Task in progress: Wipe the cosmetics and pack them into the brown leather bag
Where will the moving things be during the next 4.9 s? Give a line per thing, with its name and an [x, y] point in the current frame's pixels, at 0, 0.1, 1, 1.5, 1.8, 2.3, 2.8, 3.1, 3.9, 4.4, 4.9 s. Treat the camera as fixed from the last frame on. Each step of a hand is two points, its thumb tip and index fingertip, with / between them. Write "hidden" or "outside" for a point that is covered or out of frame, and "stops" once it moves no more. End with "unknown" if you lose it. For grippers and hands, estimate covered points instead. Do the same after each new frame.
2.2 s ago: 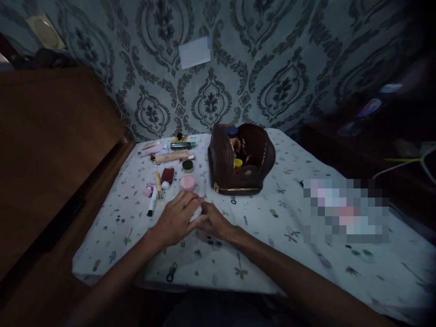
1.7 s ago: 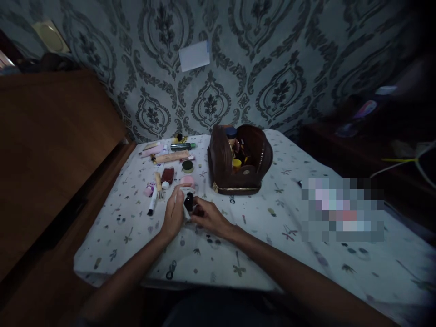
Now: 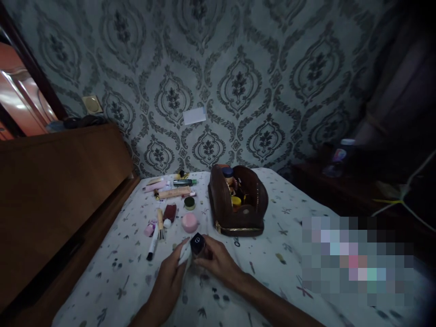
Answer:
foundation bottle with black cap: [196, 247] [196, 246] [207, 252] [198, 243] [196, 239] [198, 238] [198, 240] [199, 245] [200, 240] [195, 238] [209, 245]
white wipe: [185, 253] [184, 249] [197, 237] [199, 271] [188, 261] [190, 252] [184, 248] [191, 237] [205, 267] [180, 251] [192, 249]
left hand: [185, 261]/[189, 239] [184, 257]/[188, 235] [189, 259]/[202, 242] [180, 284]/[202, 264] [180, 265]/[191, 253] [186, 259]/[195, 239] [181, 252]/[189, 239] [184, 245]/[194, 228] [190, 280]/[210, 268] [175, 248]/[182, 242] [194, 250]/[201, 241]
right hand: [193, 260]/[195, 250] [193, 260]/[196, 251] [197, 262]/[192, 245] [196, 257]/[192, 239] [194, 249]/[193, 243] [195, 248]/[197, 248] [195, 256]/[192, 239] [193, 259]/[195, 243] [203, 246]/[198, 238] [195, 251]/[195, 240] [199, 251]/[203, 242]

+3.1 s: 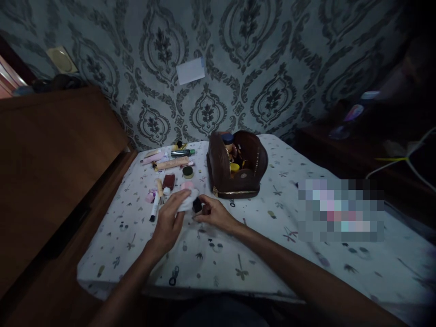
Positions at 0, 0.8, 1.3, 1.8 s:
foundation bottle with black cap: [198, 207] [199, 203] [194, 202] [207, 207]
white wipe: [189, 201] [203, 224] [180, 213] [191, 211]
left hand: [182, 207]/[192, 192] [190, 234]/[208, 225] [175, 211]/[181, 205] [193, 211]/[199, 204]
right hand: [192, 219]/[194, 206] [201, 208]/[196, 202] [194, 212]/[194, 204] [197, 212]/[201, 205]

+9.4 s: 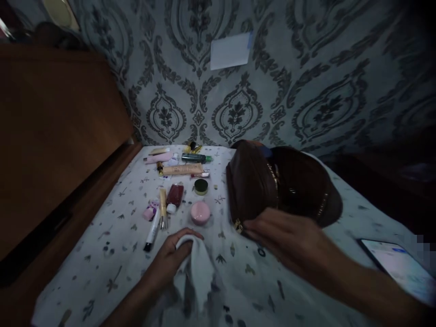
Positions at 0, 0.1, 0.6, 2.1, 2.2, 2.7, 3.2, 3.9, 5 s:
white wipe: [195, 270] [189, 256] [183, 203] [194, 241] [192, 238] [175, 250] [178, 248] [184, 245] [185, 245]
dark red bottle with white cap: [174, 197] [174, 197] hidden [201, 253] [201, 253] [195, 243] [193, 258] [203, 244] [207, 245]
left hand: [196, 240]/[200, 239] [187, 231]/[192, 227] [183, 193]/[183, 182] [200, 245]/[204, 229] [197, 241]/[201, 225] [176, 230]/[182, 231] unknown
right hand: [255, 229]/[246, 230] [236, 244]/[229, 251] [202, 261]/[194, 263] [212, 286]/[205, 275] [211, 289]/[203, 276] [203, 284]/[192, 251] [206, 282]/[196, 260] [216, 256]/[211, 249] [213, 264]/[212, 248]

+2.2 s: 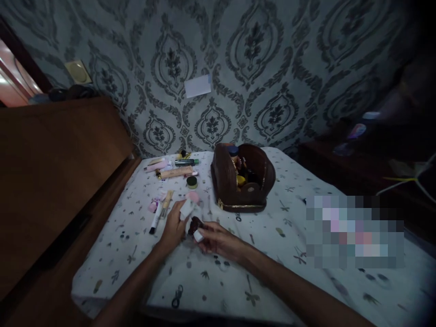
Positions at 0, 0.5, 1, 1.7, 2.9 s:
white wipe: [187, 211] [175, 221] [178, 219] [181, 216] [183, 219]
left hand: [189, 211]/[192, 202] [175, 207]/[180, 209] unknown
right hand: [198, 230]/[196, 232] [195, 232]/[188, 222] [197, 232]/[191, 226] [202, 216]/[201, 218] [200, 221]/[202, 217]

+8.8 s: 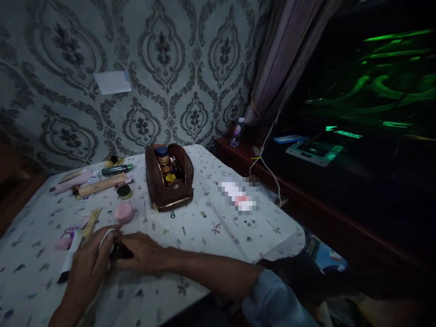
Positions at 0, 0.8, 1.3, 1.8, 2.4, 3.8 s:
white wipe: [108, 238] [101, 247] [119, 246] [105, 240] [125, 227] [145, 201]
dark red bottle with white cap: [121, 251] [114, 241] [130, 232] [127, 231] [136, 221] [173, 156]
left hand: [111, 236]/[119, 230] [111, 242]/[113, 224] [133, 245]/[131, 228] [116, 237]/[115, 224] [131, 227]/[129, 208] [140, 168]/[151, 178]
right hand: [107, 269]/[108, 250] [119, 233]/[116, 223] [124, 225]/[124, 221] [132, 213]/[135, 214] [131, 221]/[138, 219] [182, 156]/[180, 151]

